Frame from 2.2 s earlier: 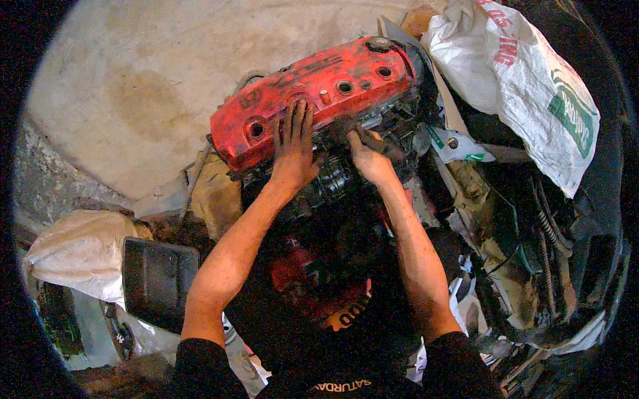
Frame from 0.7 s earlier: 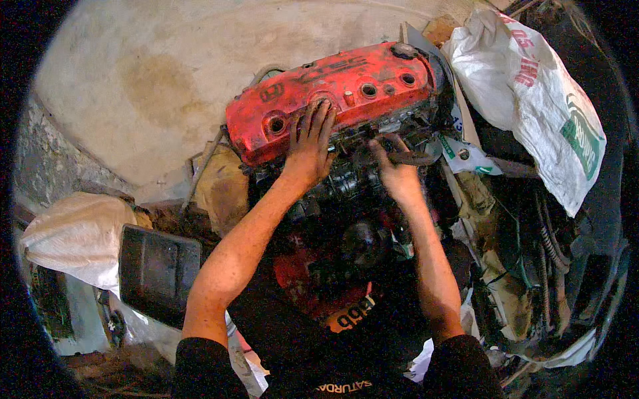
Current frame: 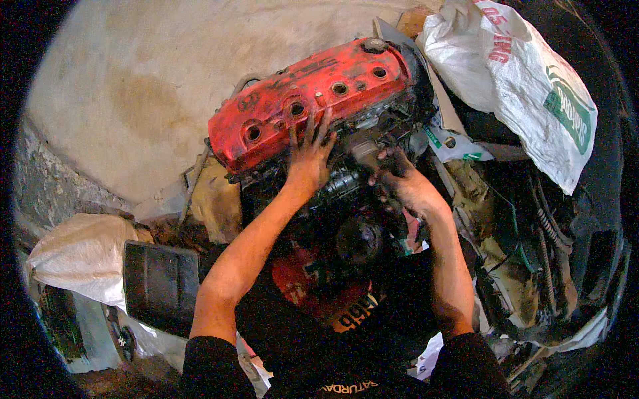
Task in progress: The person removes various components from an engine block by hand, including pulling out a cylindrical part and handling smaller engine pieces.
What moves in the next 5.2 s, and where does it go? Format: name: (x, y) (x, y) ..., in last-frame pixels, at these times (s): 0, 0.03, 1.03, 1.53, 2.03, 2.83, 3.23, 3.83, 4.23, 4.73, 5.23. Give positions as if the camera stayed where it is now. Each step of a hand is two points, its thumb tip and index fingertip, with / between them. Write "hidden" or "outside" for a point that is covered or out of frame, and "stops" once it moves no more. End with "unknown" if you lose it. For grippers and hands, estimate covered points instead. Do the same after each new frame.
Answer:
paintbrush with dark handle: (373, 164) (369, 163) (332, 162) (357, 154) (343, 161) (353, 153) (355, 156) (347, 157) (353, 153) (351, 151) (348, 156)
left hand: (330, 158)/(334, 133) (327, 159)/(331, 135) (307, 152)/(310, 105) (327, 152)/(326, 133) (333, 167)/(330, 139) (327, 171)/(329, 140) (331, 182)/(332, 144) (333, 176)/(333, 141) (334, 173)/(334, 144) (329, 185)/(327, 143) (327, 180)/(331, 139)
right hand: (376, 172)/(376, 155) (375, 173)/(376, 153) (344, 161)/(340, 163) (365, 155)/(368, 165) (346, 169)/(344, 169) (359, 156)/(362, 160) (359, 160)/(362, 162) (354, 168)/(354, 167) (354, 155)/(360, 158) (354, 155)/(358, 154) (346, 181)/(354, 156)

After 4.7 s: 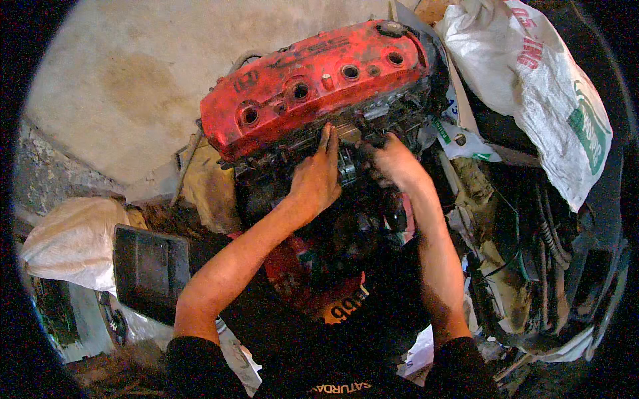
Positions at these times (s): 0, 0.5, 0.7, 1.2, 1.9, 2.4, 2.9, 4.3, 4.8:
left hand: (330, 175)/(331, 130) (328, 169)/(335, 125) (327, 171)/(331, 129) (349, 149)/(325, 121) (366, 148)/(339, 127) (349, 154)/(330, 129) (368, 157)/(338, 126) (366, 156)/(342, 129) (322, 116)/(307, 86)
right hand: (359, 146)/(364, 144) (349, 172)/(359, 145) (363, 156)/(367, 147) (364, 160)/(363, 154) (356, 165)/(354, 155) (362, 146)/(364, 155) (355, 157)/(358, 150) (357, 155)/(349, 154) (362, 148)/(363, 159)

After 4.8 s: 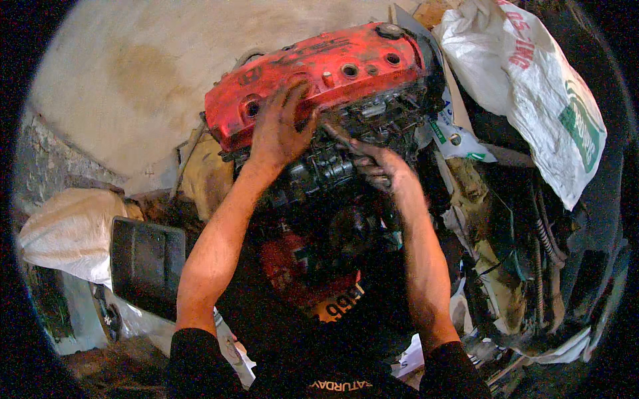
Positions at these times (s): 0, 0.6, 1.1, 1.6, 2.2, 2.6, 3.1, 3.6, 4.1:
paintbrush with dark handle: (345, 140) (353, 138) (347, 141) (391, 144) (398, 156) (412, 149) (346, 141) (349, 136) (319, 156)
left hand: (317, 112)/(304, 83) (313, 115)/(292, 72) (297, 111)/(289, 77) (309, 113)/(294, 76) (342, 114)/(317, 74) (322, 115)/(315, 73) (306, 131)/(291, 78) (293, 128)/(288, 80) (286, 123)/(289, 80)
right hand: (356, 145)/(356, 155) (344, 160)/(353, 146) (355, 145)/(355, 156) (389, 165)/(397, 159) (396, 176)/(406, 166) (399, 166)/(410, 160) (349, 170)/(353, 163) (358, 158)/(358, 143) (344, 167)/(343, 153)

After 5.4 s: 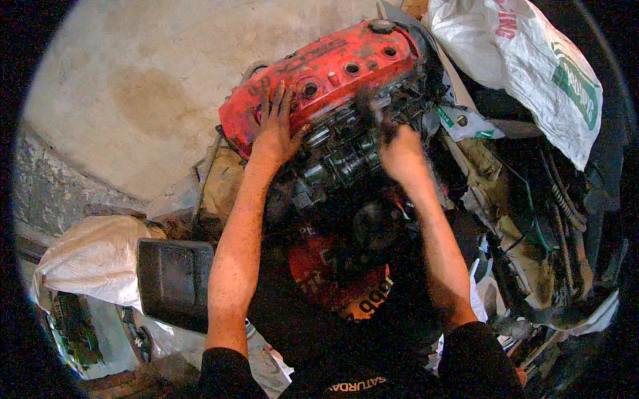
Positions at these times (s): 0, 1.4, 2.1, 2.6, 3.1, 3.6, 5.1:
paintbrush with dark handle: (380, 122) (361, 131) (374, 127) (354, 153) hidden hidden hidden
left hand: (310, 125)/(296, 84) (323, 117)/(308, 78) (314, 122)/(310, 80) (270, 142)/(263, 98) (287, 136)/(283, 102) (366, 220)/(373, 203) (382, 174)/(373, 151)
right hand: (378, 140)/(377, 121) (366, 149)/(369, 134) (384, 136)/(385, 130) (363, 164)/(363, 149) (342, 210)/(344, 194) (395, 212)/(396, 201) (401, 165)/(414, 136)

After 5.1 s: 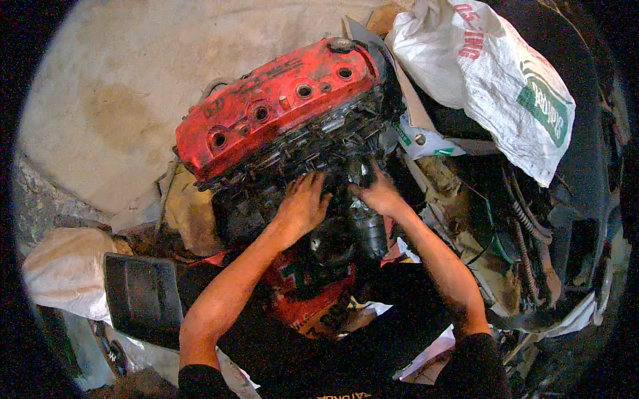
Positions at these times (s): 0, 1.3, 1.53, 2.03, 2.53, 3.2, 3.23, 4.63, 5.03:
grimy clear plastic bottle: (365, 211) (334, 202) (326, 211) (299, 231) (307, 220) (341, 211) (342, 215) (385, 182) (387, 180)
left hand: (334, 197)/(327, 173) (271, 204)/(277, 170) (263, 212)/(267, 173) (262, 216)/(253, 188) (255, 209)/(248, 180) (273, 195)/(273, 165) (276, 195)/(276, 165) (337, 153)/(341, 122) (335, 153)/(342, 124)
right hand: (354, 187)/(370, 158) (305, 186)/(322, 148) (292, 195)/(310, 154) (263, 220)/(276, 172) (273, 210)/(290, 164) (306, 191)/(326, 157) (306, 193)/(326, 159) (359, 145)/(369, 119) (360, 146)/(359, 123)

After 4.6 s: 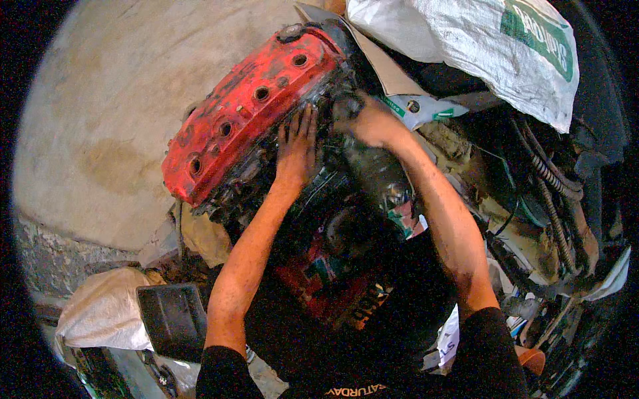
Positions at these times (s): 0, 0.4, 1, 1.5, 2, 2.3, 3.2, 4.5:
grimy clear plastic bottle: (374, 165) (376, 162) (310, 217) (272, 246) (293, 244) (296, 240) (398, 166) (449, 169)
left hand: (319, 145)/(312, 112) (317, 145)/(315, 114) (273, 203)/(273, 173) (238, 231)/(222, 210) (234, 216)/(213, 208) (245, 208)/(223, 203) (329, 197)/(327, 192) (390, 181)/(386, 159)
right hand: (333, 132)/(341, 100) (336, 133)/(330, 108) (265, 213)/(265, 163) (233, 243)/(226, 201) (260, 246)/(261, 198) (265, 242)/(266, 195) (392, 175)/(402, 146) (438, 161)/(466, 161)

